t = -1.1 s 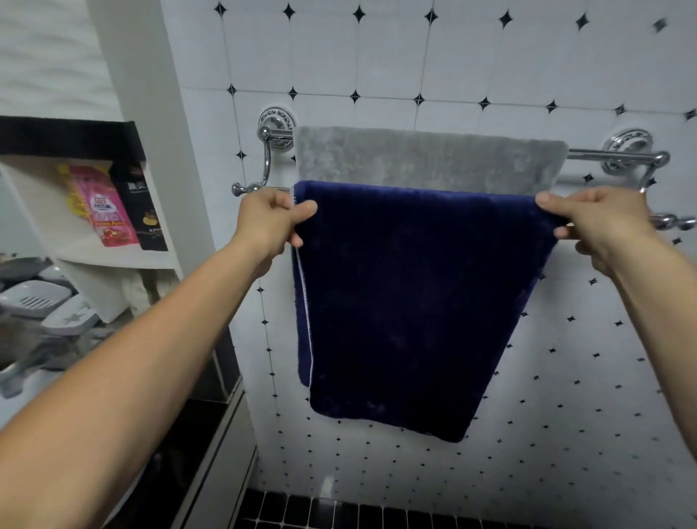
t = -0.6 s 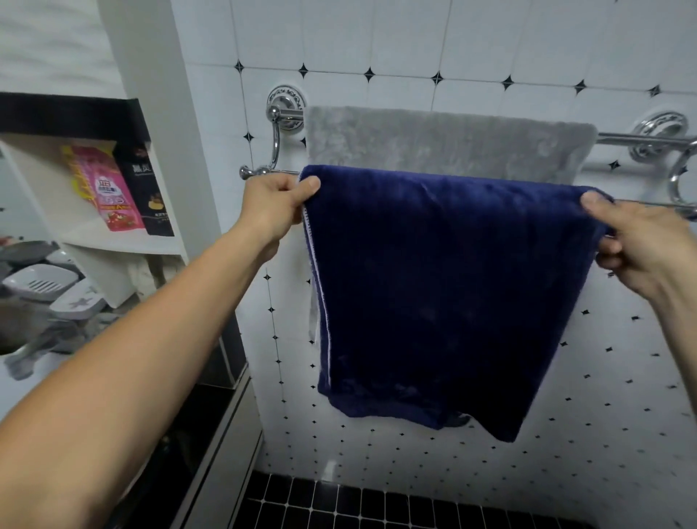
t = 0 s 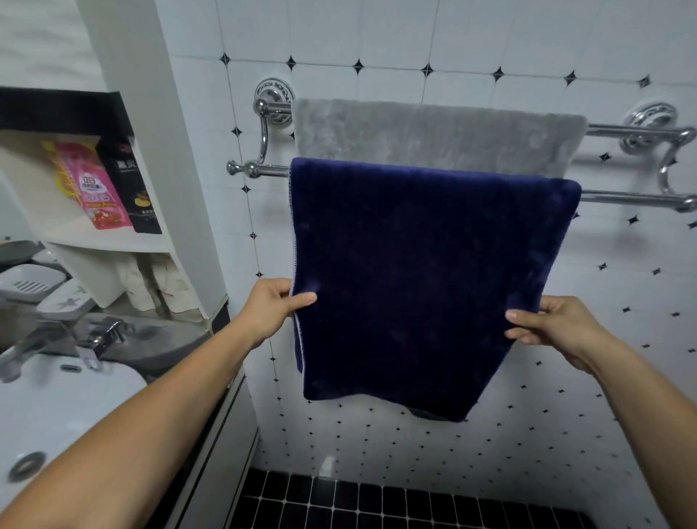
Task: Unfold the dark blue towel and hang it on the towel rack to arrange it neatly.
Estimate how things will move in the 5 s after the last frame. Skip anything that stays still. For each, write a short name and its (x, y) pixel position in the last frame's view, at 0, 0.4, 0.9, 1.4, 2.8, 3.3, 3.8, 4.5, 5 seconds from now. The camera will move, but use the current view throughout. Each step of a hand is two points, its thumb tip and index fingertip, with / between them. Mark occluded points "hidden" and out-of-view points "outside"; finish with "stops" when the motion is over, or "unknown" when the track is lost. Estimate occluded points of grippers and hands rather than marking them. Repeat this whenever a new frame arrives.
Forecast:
dark blue towel: (419, 284) (418, 293) (402, 304) (403, 291) (408, 299) (436, 283) (428, 290) (406, 279) (406, 305)
left hand: (315, 295)/(312, 300) (334, 347)/(333, 331) (314, 332)/(295, 318) (319, 242)/(311, 245) (304, 374)/(317, 380) (344, 366)/(347, 368) (316, 371)/(318, 362) (279, 387)/(276, 367) (323, 291)/(290, 261)
right hand: (505, 315)/(505, 309) (491, 342)/(493, 334) (470, 357)/(476, 337) (506, 276)/(504, 267) (511, 356)/(472, 361) (455, 352)/(458, 359) (460, 387)/(461, 394) (503, 381)/(505, 373) (516, 285)/(525, 270)

